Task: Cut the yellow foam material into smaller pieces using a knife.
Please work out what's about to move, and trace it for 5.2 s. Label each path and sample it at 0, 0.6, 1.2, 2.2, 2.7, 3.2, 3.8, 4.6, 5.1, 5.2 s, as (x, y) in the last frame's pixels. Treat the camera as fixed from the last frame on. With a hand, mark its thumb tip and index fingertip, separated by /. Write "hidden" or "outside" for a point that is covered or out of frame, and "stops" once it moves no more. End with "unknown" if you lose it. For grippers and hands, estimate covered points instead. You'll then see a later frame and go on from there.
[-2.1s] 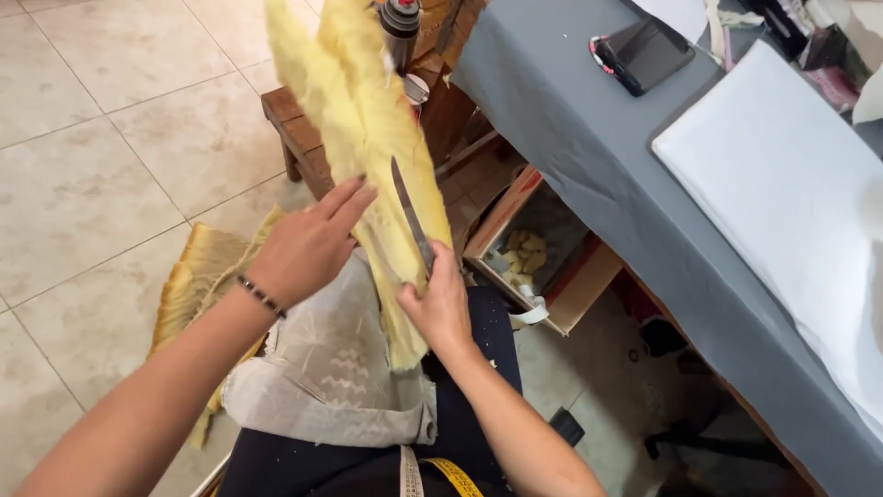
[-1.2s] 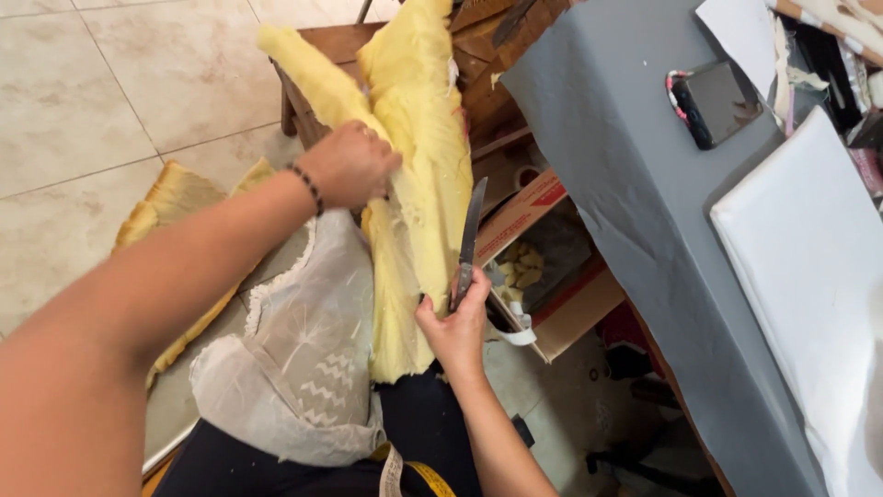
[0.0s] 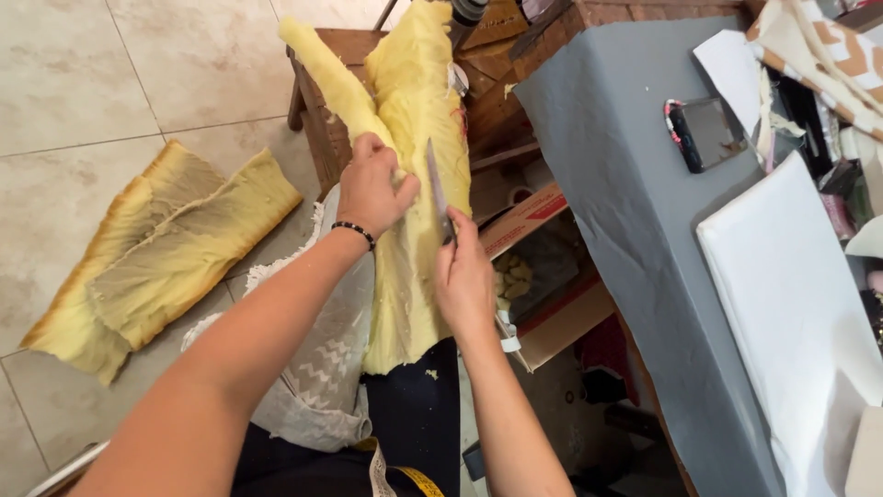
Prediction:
large yellow foam piece: (414, 179) (420, 178) (412, 179) (425, 203) (430, 187) (406, 176) (417, 185) (430, 200) (413, 213) (417, 219)
knife: (440, 200) (469, 209) (422, 196) (425, 315) (472, 327) (405, 186) (407, 234) (421, 376) (434, 377) (437, 364)
left hand: (410, 180)/(391, 176) (409, 171)/(394, 148) (400, 179)/(394, 168) (396, 198)/(397, 184) (420, 212)/(413, 175) (402, 199)/(392, 185) (403, 211)/(394, 190) (414, 239)/(426, 190) (387, 289)/(383, 246) (393, 289)/(389, 244)
right hand: (449, 244)/(447, 207) (463, 254)/(474, 222) (435, 234)/(428, 204) (435, 379)/(432, 333) (491, 403)/(488, 355) (415, 217)/(409, 189) (417, 276)/(410, 243) (429, 435)/(429, 393) (443, 450)/(440, 410) (444, 431)/(441, 392)

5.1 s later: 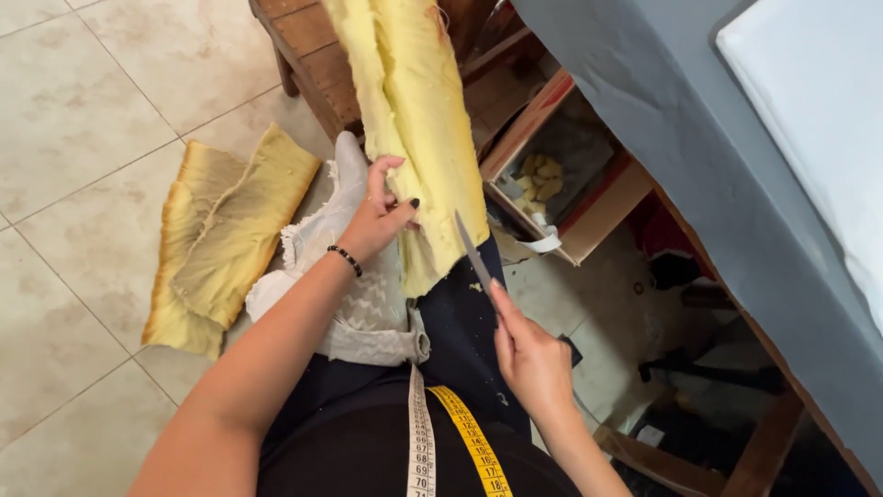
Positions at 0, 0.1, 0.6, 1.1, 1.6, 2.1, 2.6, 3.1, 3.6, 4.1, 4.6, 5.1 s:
large yellow foam piece: (418, 117) (424, 123) (408, 121) (432, 141) (430, 146) (420, 132) (404, 137) (414, 138) (408, 147) (418, 156) (425, 166) (433, 169)
knife: (477, 265) (476, 252) (410, 166) (443, 261) (498, 305) (462, 158) (451, 167) (458, 216) (415, 197) (435, 238) (446, 283) (484, 294)
left hand: (414, 200)/(400, 160) (420, 198)/(405, 157) (411, 190)/(409, 181) (414, 193)/(410, 177) (453, 226)/(425, 182) (432, 221)/(417, 188) (434, 213)/(429, 194) (430, 230)/(420, 209) stops
right hand: (501, 326)/(489, 291) (498, 310)/(485, 275) (427, 199)/(417, 178) (469, 320)/(452, 277) (528, 374)/(521, 337) (481, 210)/(478, 194) (472, 208)/(469, 195) (485, 261)/(472, 233) (430, 228)/(421, 212) (461, 276)/(447, 251) (468, 328)/(454, 296) (440, 293)/(439, 282)

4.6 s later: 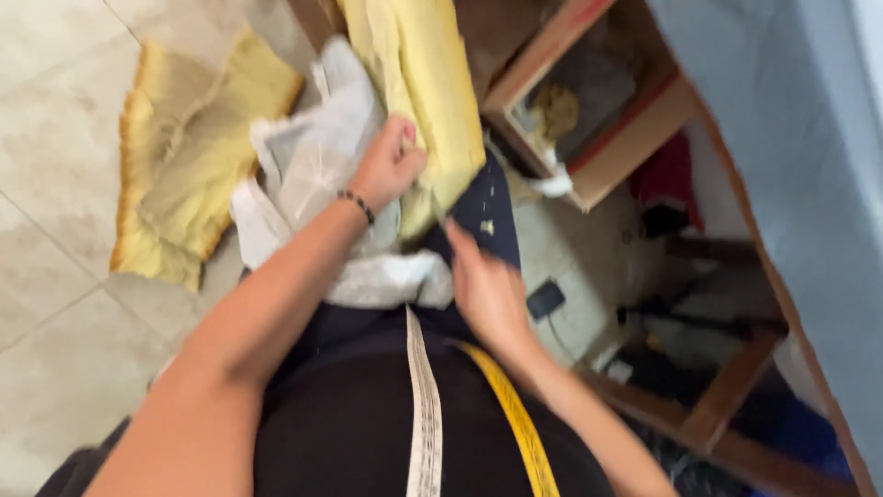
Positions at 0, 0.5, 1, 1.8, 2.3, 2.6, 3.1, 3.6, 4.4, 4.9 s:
large yellow foam piece: (421, 80) (429, 85) (432, 75) (428, 37) (438, 41) (430, 45) (427, 55) (440, 71) (445, 88) (459, 84)
knife: (440, 214) (481, 228) (528, 243) (500, 49) (543, 84) (492, 123) (466, 165) (540, 213) (477, 274) (548, 112)
left hand: (417, 152)/(410, 138) (421, 152)/(414, 135) (437, 135)/(412, 128) (418, 122)/(420, 90) (447, 126)/(451, 58) (437, 135)/(443, 69) (431, 142)/(442, 79) (425, 152)/(434, 90) (422, 148)/(439, 89) (462, 128)/(452, 120)
right hand: (462, 263)/(448, 229) (432, 225)/(432, 214) (552, 300)/(543, 258) (474, 139)/(497, 92) (519, 149)/(546, 120) (518, 185)/(506, 146) (489, 216)/(474, 182) (577, 283)/(567, 240) (493, 325)/(482, 276) (554, 203)/(554, 162)

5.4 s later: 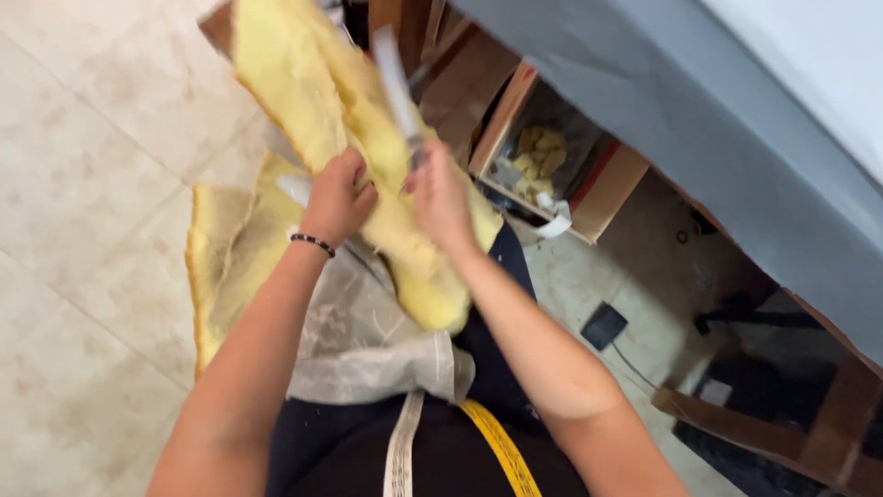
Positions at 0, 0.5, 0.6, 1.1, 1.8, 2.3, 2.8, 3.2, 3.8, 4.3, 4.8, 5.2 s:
large yellow foam piece: (362, 145) (352, 153) (342, 157) (357, 164) (365, 160) (360, 162) (328, 150) (338, 146) (370, 173) (360, 163) (374, 145) (371, 123)
knife: (403, 110) (360, 164) (353, 155) (368, 209) (448, 273) (332, 138) (348, 94) (339, 152) (400, 280) (453, 251) (434, 138) (383, 117)
left hand: (370, 186)/(357, 180) (356, 190)/(340, 182) (359, 193)/(344, 183) (357, 197)/(347, 184) (360, 186)/(330, 189) (370, 195)/(351, 190) (349, 207)/(344, 197) (340, 199)/(325, 148) (338, 205)/(330, 159) (336, 186)/(324, 140) (389, 233)/(407, 229) (384, 223)/(409, 194)
right hand: (423, 167)/(418, 148) (401, 208)/(382, 178) (391, 196)/(368, 166) (402, 248)/(380, 212) (502, 343)/(473, 295) (358, 177)/(350, 142) (375, 144)/(365, 103) (365, 183)/(349, 159) (434, 319)/(409, 286) (496, 312)/(480, 271) (451, 196)/(447, 177) (413, 158)/(411, 129)

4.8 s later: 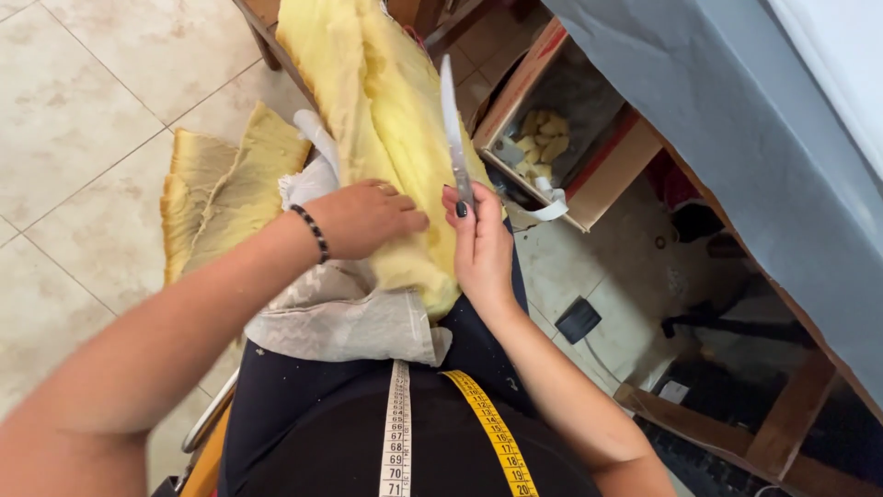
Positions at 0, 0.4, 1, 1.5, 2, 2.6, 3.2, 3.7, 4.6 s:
large yellow foam piece: (386, 138) (387, 115) (371, 117) (379, 129) (386, 139) (375, 129) (388, 139) (364, 129) (366, 96)
knife: (455, 142) (403, 113) (416, 157) (415, 212) (480, 298) (383, 167) (432, 300) (404, 151) (460, 248)
left hand: (391, 231)/(410, 228) (385, 218)/(415, 192) (390, 242)/(413, 208) (399, 212)/(400, 204) (377, 231)/(404, 214) (387, 218)/(392, 216) (388, 212)/(394, 211) (369, 169)/(345, 147) (364, 190)/(336, 160)
right hand: (466, 205)/(463, 185) (429, 160)/(430, 129) (452, 205)/(436, 176) (440, 247)/(420, 221) (528, 355)/(504, 318) (407, 203)/(396, 178) (466, 354)/(446, 315) (399, 193)/(428, 135) (438, 248)/(454, 197)

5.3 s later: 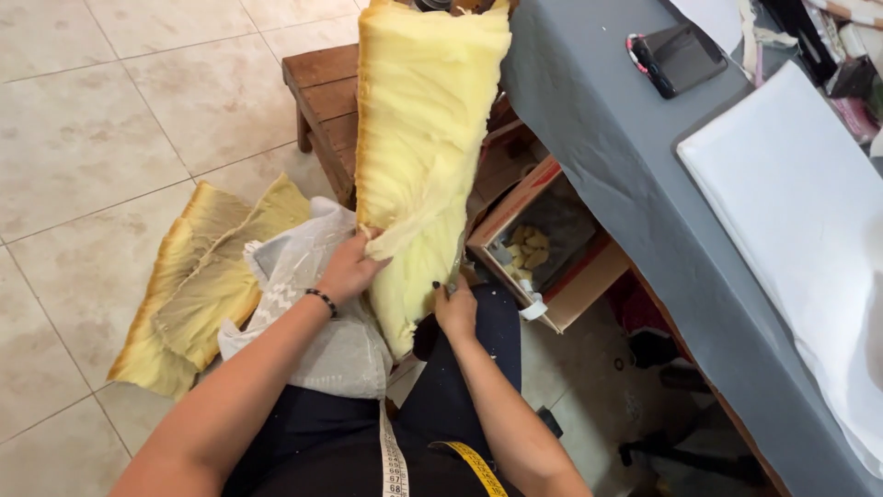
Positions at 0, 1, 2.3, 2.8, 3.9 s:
large yellow foam piece: (421, 159) (419, 119) (376, 153) (366, 158) (365, 166)
knife: (451, 280) (423, 222) (402, 227) (418, 211) (394, 215)
left hand: (388, 256)/(387, 232) (431, 227)/(406, 182) (354, 200)/(342, 184) (344, 233)/(327, 206) (340, 242)/(320, 210)
right hand: (439, 281)/(456, 269) (410, 221)/(399, 194) (423, 268)/(408, 240) (451, 263)/(432, 231) (425, 260)/(406, 237)

